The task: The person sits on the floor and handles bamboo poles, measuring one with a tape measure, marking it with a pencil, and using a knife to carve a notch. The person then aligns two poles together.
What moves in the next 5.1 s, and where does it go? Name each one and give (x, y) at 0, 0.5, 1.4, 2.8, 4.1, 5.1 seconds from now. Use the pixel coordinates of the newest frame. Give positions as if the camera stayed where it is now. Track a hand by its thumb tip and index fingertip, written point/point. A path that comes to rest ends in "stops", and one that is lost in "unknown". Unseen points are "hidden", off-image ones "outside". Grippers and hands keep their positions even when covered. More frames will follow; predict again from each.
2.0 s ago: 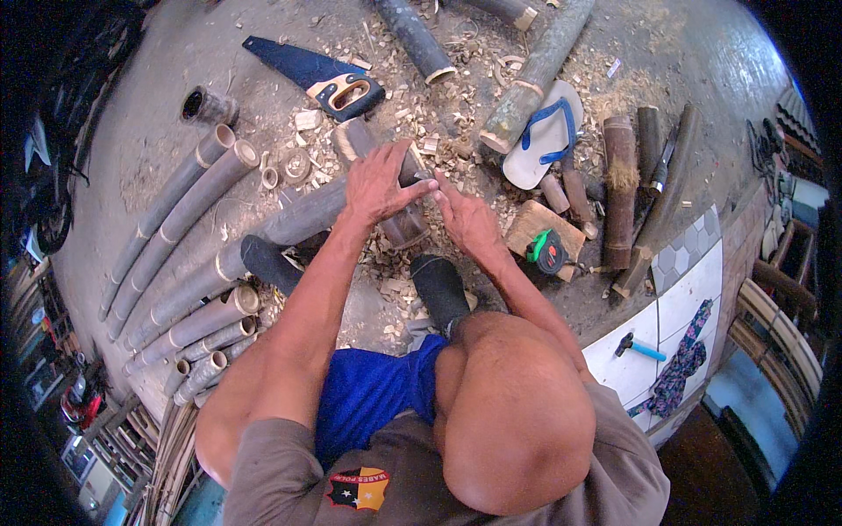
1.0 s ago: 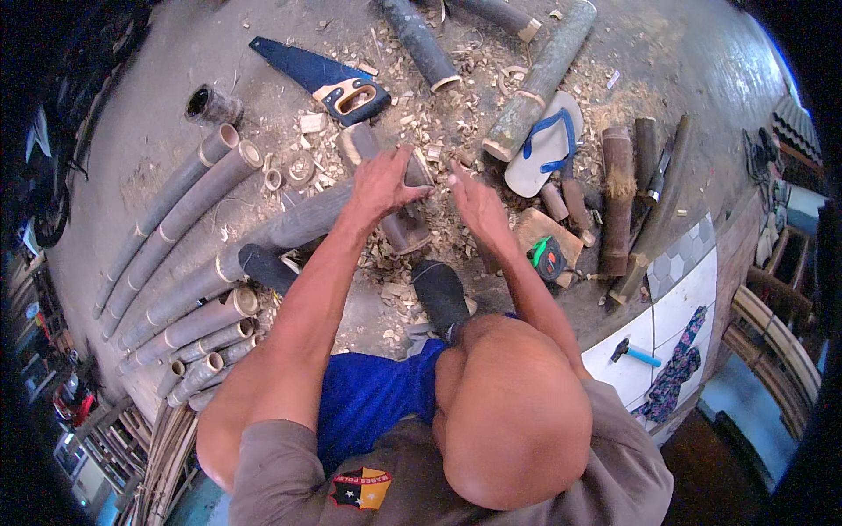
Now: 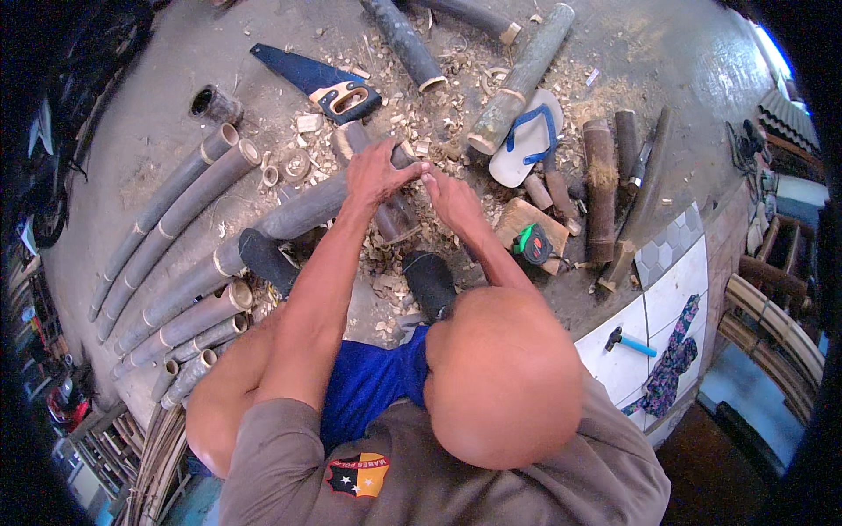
left hand: (428, 169)/(396, 145) (425, 174)/(397, 150) (418, 188)/(397, 143) (412, 184)/(392, 145) (418, 176)/(395, 143) (422, 174)/(393, 148)

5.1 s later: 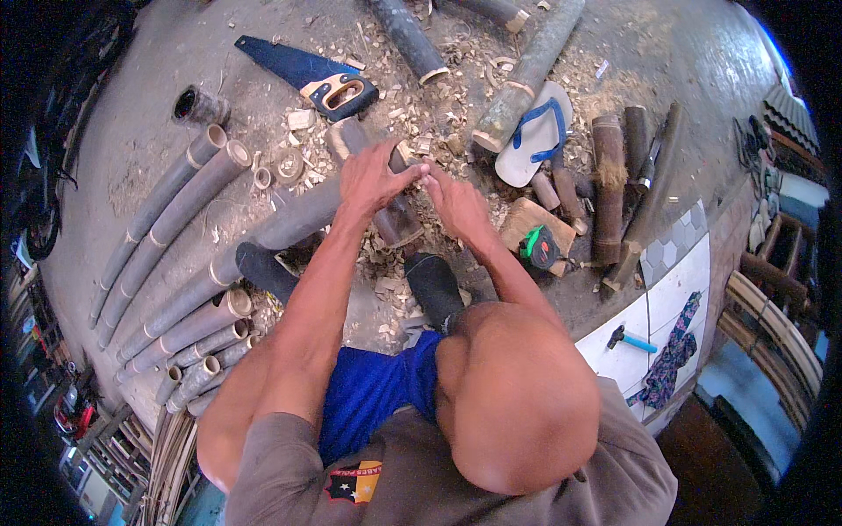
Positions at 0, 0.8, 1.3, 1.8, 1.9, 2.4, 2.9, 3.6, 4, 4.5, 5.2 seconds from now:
carving knife: (426, 163) (424, 169) (440, 151) (424, 170) (424, 168) (439, 168) (425, 169) (423, 169) (449, 158) (422, 170) (435, 164)
left hand: (426, 171)/(395, 142) (423, 179)/(396, 142) (420, 176)/(394, 135) (424, 180)/(396, 140) (425, 177)/(394, 143) (417, 185)/(395, 139) (424, 178)/(395, 142) (422, 184)/(396, 141) (429, 168)/(398, 136) (420, 184)/(396, 139) (415, 185)/(395, 140)
right hand: (429, 183)/(430, 162) (428, 191)/(430, 168) (444, 167)/(443, 153) (428, 189)/(429, 169) (427, 186)/(429, 167) (445, 183)/(446, 166) (429, 188)/(429, 168) (431, 189)/(432, 167) (441, 167)/(445, 155) (430, 190)/(430, 169) (442, 179)/(442, 160)

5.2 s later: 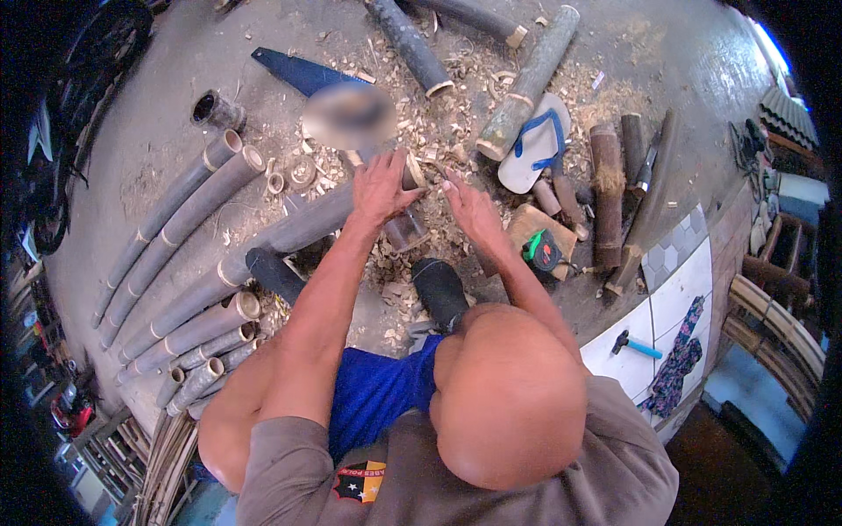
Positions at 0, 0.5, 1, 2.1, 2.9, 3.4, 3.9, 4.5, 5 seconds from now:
carving knife: (441, 172) (427, 173) (432, 175) (460, 178) (445, 162) (427, 177) (442, 169) (429, 175) (438, 177)
right hand: (447, 186)/(447, 168) (432, 195)/(432, 172) (432, 194)/(434, 173) (460, 186)/(459, 175) (444, 171)/(447, 163) (433, 196)/(435, 178) (448, 177)/(451, 167) (432, 195)/(432, 179) (445, 192)/(446, 177)

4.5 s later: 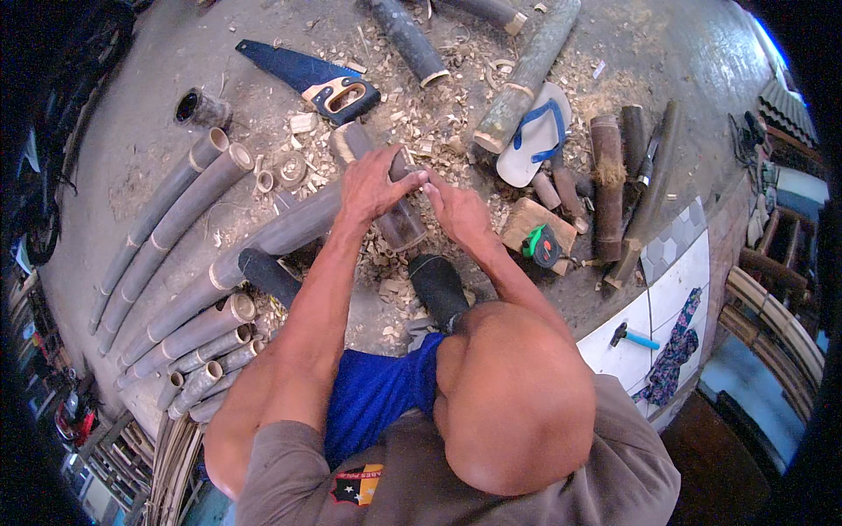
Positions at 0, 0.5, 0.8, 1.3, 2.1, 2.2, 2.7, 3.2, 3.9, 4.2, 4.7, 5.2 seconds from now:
carving knife: (425, 168) (435, 171) (423, 172) (439, 164) (451, 166) (442, 156) (421, 170) (443, 159) (420, 169) (443, 167) (423, 173) (439, 171)
left hand: (422, 178)/(396, 145) (419, 192)/(398, 146) (422, 185)/(397, 146) (412, 192)/(395, 145) (429, 174)/(398, 145) (420, 182)/(394, 145) (421, 185)/(395, 145) (418, 184)/(394, 147) (424, 177)/(394, 148) (416, 190)/(395, 147) (420, 185)/(395, 147) (412, 194)/(396, 147)
right hand: (428, 189)/(428, 172) (442, 187)/(443, 170) (428, 194)/(428, 173) (445, 175)/(446, 161) (443, 171)/(444, 158) (442, 167)/(443, 155) (428, 193)/(428, 172) (446, 172)/(448, 159) (427, 185)/(432, 170) (448, 179)/(449, 167) (426, 193)/(425, 173) (444, 185)/(443, 169)

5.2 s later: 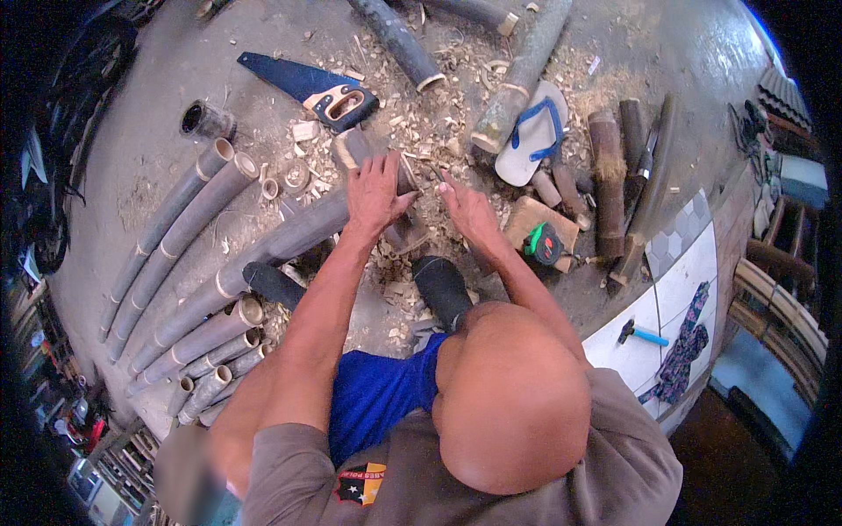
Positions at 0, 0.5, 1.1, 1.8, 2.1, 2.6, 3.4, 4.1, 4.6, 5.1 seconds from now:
carving knife: (437, 174) (420, 176) (426, 177) (425, 169) (427, 180) (435, 174) (420, 179) (559, 174) (586, 230) hidden
long thick bamboo pole: (226, 283) (226, 283) (226, 285) (225, 286) (227, 283) (225, 284) (227, 284) (225, 289) (223, 290) (221, 302)
left hand: (412, 197)/(394, 152) (420, 186)/(391, 153) (413, 195)/(392, 152) (415, 190)/(392, 152) (418, 195)/(392, 153) (424, 179)/(392, 153) (419, 184)/(393, 153) (408, 193)/(412, 162) (351, 211)/(359, 169) (198, 297)/(181, 277)
right hand: (442, 187)/(441, 171) (425, 195)/(425, 178) (434, 190)/(435, 175) (433, 176)/(433, 165) (431, 193)/(432, 175) (434, 177)/(432, 165) (426, 192)/(424, 175) (561, 198)/(572, 180) (583, 245)/(599, 228) (570, 211)/(589, 191)

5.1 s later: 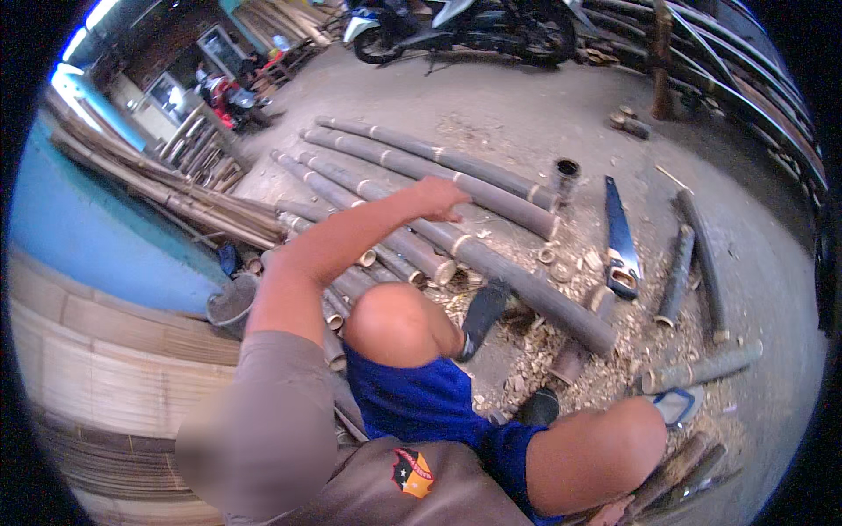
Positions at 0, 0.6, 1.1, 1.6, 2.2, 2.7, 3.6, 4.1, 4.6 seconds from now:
long thick bamboo pole: (460, 245) (460, 241) (460, 235) (461, 237) (463, 241) (477, 237) (470, 231) (464, 236) (478, 233)
bamboo pole with cut holes: (362, 213) (362, 213) (365, 215) (363, 223) (416, 258) (400, 249) (403, 238) (419, 252) (423, 261)
left hand: (461, 224)/(467, 203) (494, 300)/(508, 265) (451, 284)/(449, 246) (442, 282)/(438, 264) (512, 341)/(513, 316) (452, 306)/(472, 272) (510, 325)/(508, 303) (546, 350)/(553, 323) (476, 322)/(503, 288)
right hand: (622, 475)/(644, 476) (598, 359)/(624, 332) (590, 357)/(610, 320) (609, 329)/(622, 329) (620, 337)/(621, 342) (618, 332)/(615, 342) (635, 319)/(628, 327) (627, 329)/(628, 332) (622, 331)/(625, 333)

